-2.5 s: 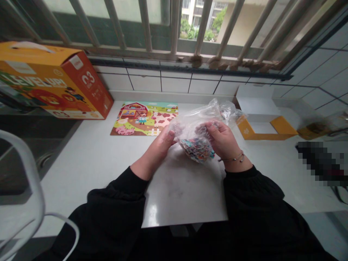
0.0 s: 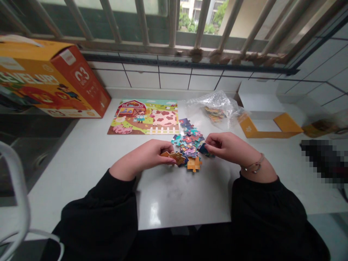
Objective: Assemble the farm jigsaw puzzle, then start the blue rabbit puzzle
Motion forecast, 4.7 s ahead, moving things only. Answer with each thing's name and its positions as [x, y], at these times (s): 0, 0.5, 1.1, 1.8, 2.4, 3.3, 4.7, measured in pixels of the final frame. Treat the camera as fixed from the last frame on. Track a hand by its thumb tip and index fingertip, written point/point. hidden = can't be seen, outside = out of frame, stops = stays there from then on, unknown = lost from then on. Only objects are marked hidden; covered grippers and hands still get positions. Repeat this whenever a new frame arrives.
bunch of blue rabbit puzzle pieces: [188, 146] [189, 147] [190, 147] [191, 147] [192, 146] [193, 145] [187, 154]
left hand: [176, 163]/[169, 159] [180, 149]/[180, 150] [181, 144]/[180, 139] [186, 165]/[185, 153] [180, 160]/[184, 153] [185, 158]/[189, 152] [189, 169]/[184, 146]
right hand: [205, 147]/[210, 150] [197, 141]/[198, 142] [194, 138]/[193, 135] [196, 138]/[202, 140] [199, 169]/[196, 171] [204, 132]/[206, 124] [189, 155]/[191, 137]

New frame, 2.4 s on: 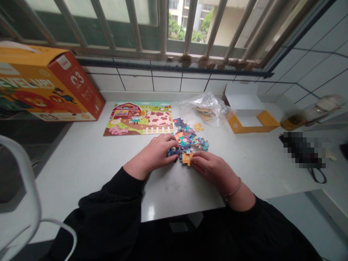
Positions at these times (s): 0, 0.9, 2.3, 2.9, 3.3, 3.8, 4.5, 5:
bunch of blue rabbit puzzle pieces: [186, 143] [187, 142] [182, 150] [183, 155] [187, 152] [189, 153] [184, 154] [185, 153]
left hand: [175, 156]/[178, 149] [180, 154]/[183, 148] [184, 164]/[178, 144] [160, 163]/[149, 144] [178, 158]/[172, 139] [181, 166]/[177, 145] [168, 174]/[166, 154] [160, 155]/[158, 149]
right hand: [193, 163]/[190, 165] [196, 130]/[198, 123] [184, 151]/[184, 135] [206, 149]/[211, 135] [201, 142]/[208, 131] [190, 148]/[186, 137] [181, 144]/[183, 131] [182, 142]/[182, 132]

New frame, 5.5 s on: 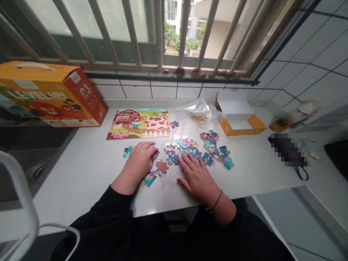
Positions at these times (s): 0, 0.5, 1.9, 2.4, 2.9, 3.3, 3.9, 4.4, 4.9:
clear printed plastic bag: [195, 107] [195, 107] [195, 107] [195, 107] [191, 107] [184, 115] [184, 115] [182, 115] [235, 81]
clear bag of yellowish puzzle pieces: [201, 116] [201, 116] [201, 116] [200, 118] [213, 107] [209, 116] stops
left hand: [152, 154]/[158, 152] [188, 162]/[189, 148] [190, 151]/[187, 138] [189, 153]/[186, 141] [188, 153]/[185, 141] [200, 156]/[199, 143] [198, 153]/[196, 142] [198, 153]/[195, 141] [198, 151]/[196, 141]
right hand: [179, 178]/[178, 158] [186, 177]/[189, 160] [194, 145]/[191, 135] [200, 125]/[198, 122] [227, 101]/[229, 104] [199, 144]/[195, 137] [211, 144]/[213, 135] [193, 122]/[191, 121] [249, 90]/[251, 88]

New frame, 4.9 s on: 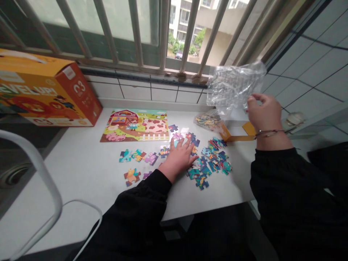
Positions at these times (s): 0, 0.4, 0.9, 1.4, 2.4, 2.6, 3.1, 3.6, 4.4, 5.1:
clear printed plastic bag: [235, 90] [231, 112] [234, 117] stops
left hand: [197, 156]/[195, 145] [196, 154]/[193, 144] [198, 159]/[197, 149] [195, 157]/[189, 151] [201, 165]/[205, 159] [198, 163]/[199, 157] [203, 169]/[202, 166] [206, 174]/[207, 171] [209, 177]/[211, 166] [211, 175]/[212, 163]
right hand: [248, 99]/[249, 98] [241, 124]/[243, 120] [201, 157]/[201, 144] [203, 163]/[204, 149] [207, 168]/[208, 150] [213, 170]/[216, 154] [213, 158]/[217, 147] [207, 176]/[209, 158] [217, 177]/[220, 159] [217, 175]/[217, 160]

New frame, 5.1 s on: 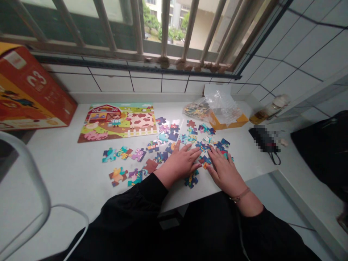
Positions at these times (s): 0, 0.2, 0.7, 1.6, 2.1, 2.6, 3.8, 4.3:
right hand: [207, 165]/[207, 150] [210, 173]/[208, 157] [199, 137]/[201, 129] [192, 136]/[193, 125] [206, 146]/[208, 134] [229, 150]/[233, 143] [222, 153]/[229, 142] [221, 155]/[221, 151]

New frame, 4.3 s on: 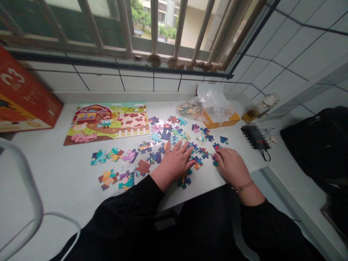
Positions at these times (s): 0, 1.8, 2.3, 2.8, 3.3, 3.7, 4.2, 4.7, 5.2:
teal jigsaw piece: hidden hidden hidden hidden [208, 153] [209, 154] [207, 154] [207, 153] [159, 182]
right hand: [214, 154]/[214, 150] [174, 193]/[167, 177] [179, 180]/[180, 163] [190, 160]/[195, 148] [207, 157]/[209, 146] [206, 157]/[209, 149] [208, 158]/[210, 153] [209, 158]/[209, 157] [160, 193]/[156, 192]

